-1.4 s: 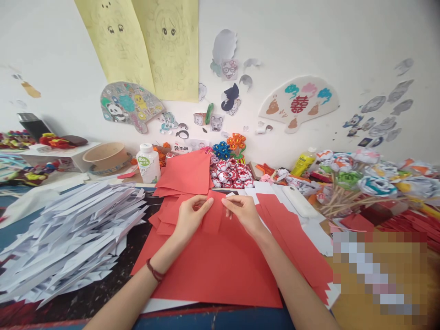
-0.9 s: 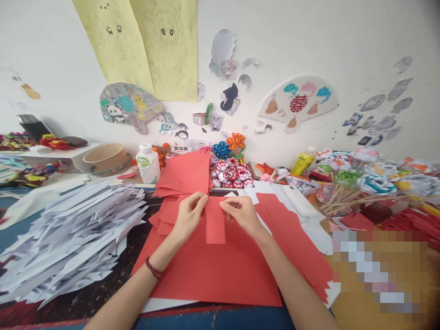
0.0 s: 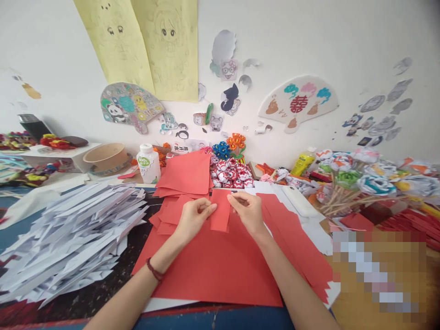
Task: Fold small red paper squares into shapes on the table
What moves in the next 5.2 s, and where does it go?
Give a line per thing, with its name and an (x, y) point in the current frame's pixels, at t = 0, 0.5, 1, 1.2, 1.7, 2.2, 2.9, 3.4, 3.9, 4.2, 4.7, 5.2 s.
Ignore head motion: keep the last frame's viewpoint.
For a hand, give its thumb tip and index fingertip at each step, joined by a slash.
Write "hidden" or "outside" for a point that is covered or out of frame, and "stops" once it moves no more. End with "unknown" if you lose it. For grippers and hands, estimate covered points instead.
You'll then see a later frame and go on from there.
small red paper piece: (221, 211) (224, 204) (221, 212) (221, 225) (219, 226) (224, 207) (225, 206) (226, 224) (212, 199) (221, 201) stops
left hand: (218, 206)/(212, 215) (220, 210)/(214, 216) (213, 209)/(211, 215) (215, 207)/(215, 214) (216, 209)/(214, 216) (212, 201)/(212, 205) (210, 201)/(209, 207) (215, 207)/(214, 216) (201, 192)/(201, 198) (212, 198)/(212, 210) (222, 210)/(219, 195) (212, 201)/(213, 204)
right hand: (231, 195)/(229, 202) (237, 192)/(234, 196) (228, 197)/(226, 198) (222, 205)/(222, 208) (224, 200)/(223, 204) (238, 190)/(240, 196) (233, 197)/(235, 201) (224, 212)/(223, 217) (234, 205)/(232, 208) (224, 206)/(220, 188) (222, 206)/(219, 190) (225, 202)/(220, 200)

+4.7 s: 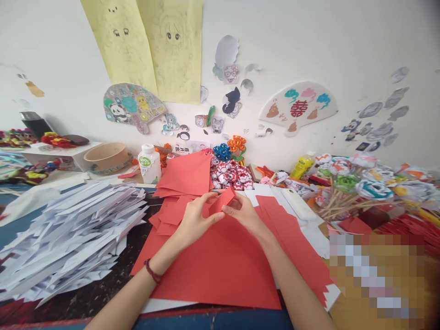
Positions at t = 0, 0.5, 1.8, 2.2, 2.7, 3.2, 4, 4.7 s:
small red paper piece: (221, 202) (221, 203) (213, 224) (215, 231) (215, 233) (215, 222) (209, 213) (212, 200)
small red paper half-strip: hidden hidden hidden hidden hidden hidden (228, 215) (231, 203)
left hand: (222, 211)/(220, 197) (213, 202)/(213, 205) (211, 202)/(211, 204) (215, 207)/(215, 208) (216, 207)/(217, 210) (216, 205)/(214, 206) (213, 201)/(212, 201) (213, 201)/(210, 208)
right hand: (223, 207)/(220, 191) (226, 203)/(221, 202) unknown

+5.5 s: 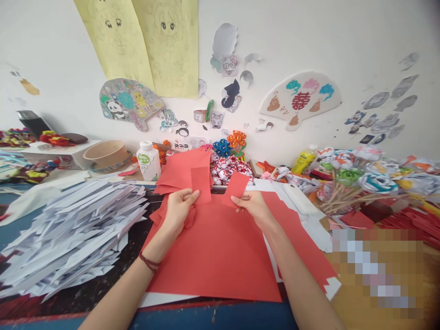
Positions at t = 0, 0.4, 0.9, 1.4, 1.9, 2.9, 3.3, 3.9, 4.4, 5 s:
small red paper piece: (215, 197) (216, 197) (178, 198) (173, 228) stops
small red paper half-strip: (235, 190) (219, 198) (179, 199) hidden hidden hidden hidden hidden hidden hidden
large creased red paper square: (184, 169) (184, 169) (184, 169) (186, 170) (190, 162) (223, 231) (227, 239) (227, 226) (234, 229) (234, 224)
right hand: (230, 197)/(230, 201) (221, 201)/(219, 212) (226, 195)/(218, 202) (226, 197)/(219, 201) (228, 195)/(222, 199) (258, 205)/(245, 182) (260, 267)/(234, 248) (261, 243)/(259, 254) (261, 240)/(263, 242) (258, 248)/(255, 229)

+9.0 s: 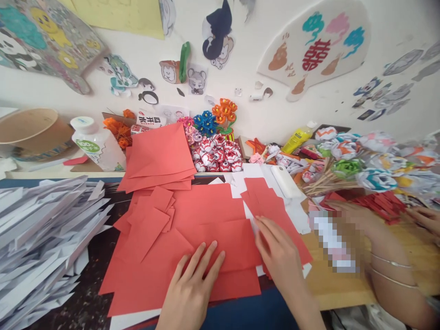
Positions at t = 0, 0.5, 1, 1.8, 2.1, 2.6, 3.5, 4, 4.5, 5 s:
left hand: (209, 276)/(224, 254) (209, 276)/(225, 255) (210, 277)/(225, 254) (211, 279)/(224, 253) (211, 277)/(225, 255) (236, 306)/(240, 267) (229, 308)/(240, 272) (200, 309)/(214, 274) (140, 324)/(160, 295) (207, 274)/(220, 253)
right hand: (261, 233)/(255, 219) (251, 244)/(245, 225) (252, 244)/(245, 224) (250, 247)/(241, 227) (250, 247)/(240, 226) (250, 248)/(240, 227) (250, 248)/(240, 227) (252, 248)/(241, 226) (257, 250)/(241, 227) (255, 247)/(242, 228)

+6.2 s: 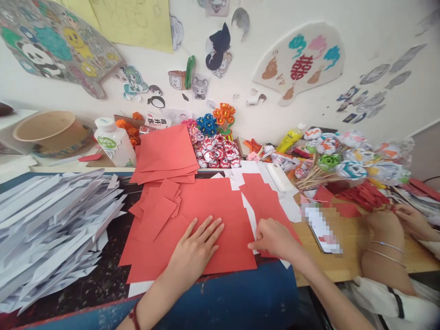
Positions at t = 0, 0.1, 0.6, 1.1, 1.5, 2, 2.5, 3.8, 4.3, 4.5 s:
large creased red paper square: (213, 231) (214, 232) (216, 228) (221, 220) (221, 200) (221, 214) (219, 219) (223, 197) (211, 206) (209, 221)
left hand: (215, 243)/(227, 226) (217, 245)/(226, 226) (215, 248)/(221, 239) (213, 227)/(212, 229) (166, 212)/(169, 211) (201, 211)/(210, 213) (201, 216)/(209, 221) (220, 214)/(223, 196) (182, 195)/(181, 209) (183, 204)/(177, 216)
right hand: (252, 245)/(266, 249) (257, 245)/(270, 245) (236, 239)/(230, 234) (240, 219)/(226, 224) (260, 199)/(248, 201) (232, 215)/(227, 217) (229, 220)/(232, 230) (220, 206)/(219, 198) (246, 199)/(241, 199) (244, 190)/(249, 179)

